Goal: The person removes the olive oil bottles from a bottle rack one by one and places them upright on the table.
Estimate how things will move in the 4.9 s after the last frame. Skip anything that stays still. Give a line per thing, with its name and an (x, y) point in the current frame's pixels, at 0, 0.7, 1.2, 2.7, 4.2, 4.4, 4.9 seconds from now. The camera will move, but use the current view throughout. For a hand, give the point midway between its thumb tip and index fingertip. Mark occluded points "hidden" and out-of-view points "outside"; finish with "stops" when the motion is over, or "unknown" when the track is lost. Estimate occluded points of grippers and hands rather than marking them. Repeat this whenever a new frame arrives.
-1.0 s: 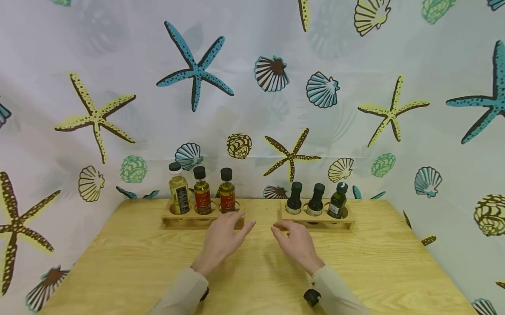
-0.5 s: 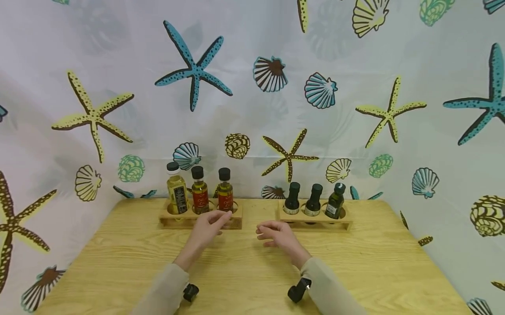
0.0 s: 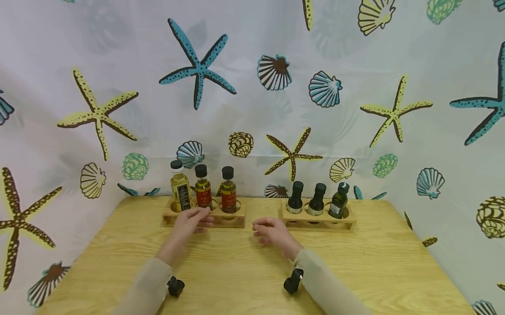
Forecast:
pale olive oil bottle with black label: (181, 188) (181, 188) (181, 188) (180, 188) (178, 186) (177, 183) (173, 180)
left hand: (202, 204) (181, 193) (170, 182) (173, 180) (169, 176) (168, 173) (163, 170)
right hand: (241, 218) (232, 210) (231, 207) stops

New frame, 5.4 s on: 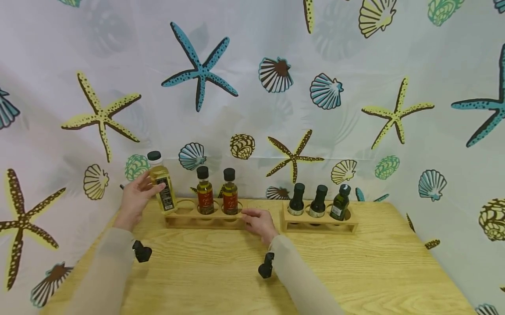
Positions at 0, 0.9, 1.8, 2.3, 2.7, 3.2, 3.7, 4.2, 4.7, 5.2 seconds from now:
pale olive oil bottle with black label: (162, 183) (145, 184) (140, 194) (137, 195) stops
left hand: (153, 172) (138, 174) (137, 182) (132, 183) (130, 181) (129, 182) (127, 183) (130, 185) (151, 189) (171, 188)

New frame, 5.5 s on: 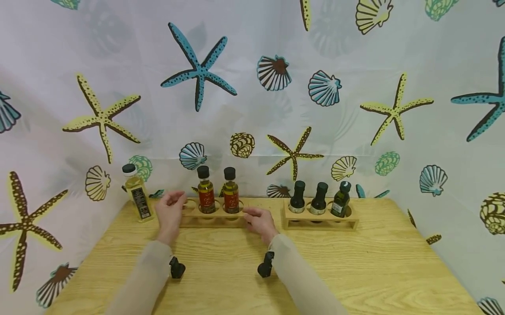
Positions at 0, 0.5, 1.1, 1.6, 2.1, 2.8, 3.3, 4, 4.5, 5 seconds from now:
olive oil bottle with red label: (206, 192) (206, 192) (206, 192) (206, 191) (206, 191) (203, 186) (196, 186) (184, 190) (172, 195) (165, 200)
left hand: (180, 189) (192, 184) (196, 180) (198, 178) (202, 178) (198, 173) (191, 171) (180, 174) (170, 178) (162, 182)

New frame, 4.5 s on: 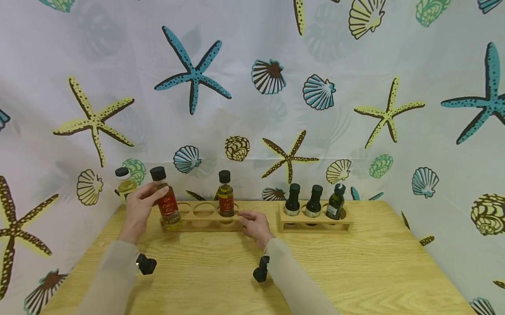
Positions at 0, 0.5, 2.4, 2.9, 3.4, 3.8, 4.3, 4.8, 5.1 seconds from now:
olive oil bottle with red label: (166, 199) (159, 204) (115, 217) (112, 217) (108, 217) stops
left hand: (164, 182) (156, 185) (117, 196) unknown

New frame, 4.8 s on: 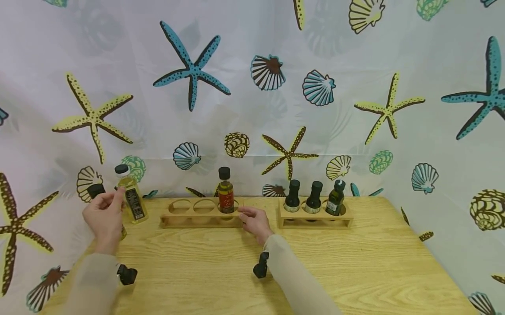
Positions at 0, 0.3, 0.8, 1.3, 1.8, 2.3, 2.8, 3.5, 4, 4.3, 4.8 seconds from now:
left hand: (124, 187) (140, 186) (157, 185) (176, 185) (192, 184) (201, 184) (213, 185) (217, 184) (218, 184) (219, 183) (216, 179)

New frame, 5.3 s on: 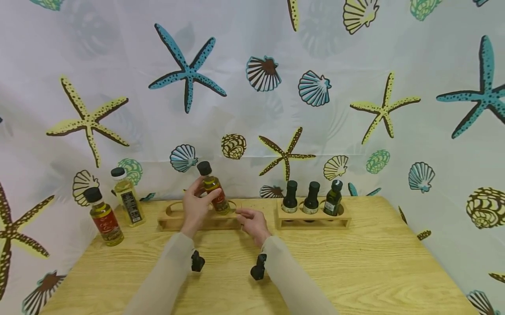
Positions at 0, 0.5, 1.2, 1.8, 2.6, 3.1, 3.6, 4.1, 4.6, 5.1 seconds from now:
olive oil bottle with red label: (213, 187) (201, 187) (186, 190) (164, 195) (145, 199) (136, 200) (138, 207) stops
left hand: (206, 178) (195, 177) (181, 179) (161, 184) (143, 186) (136, 184) (137, 190) (137, 195) (137, 196) (132, 191)

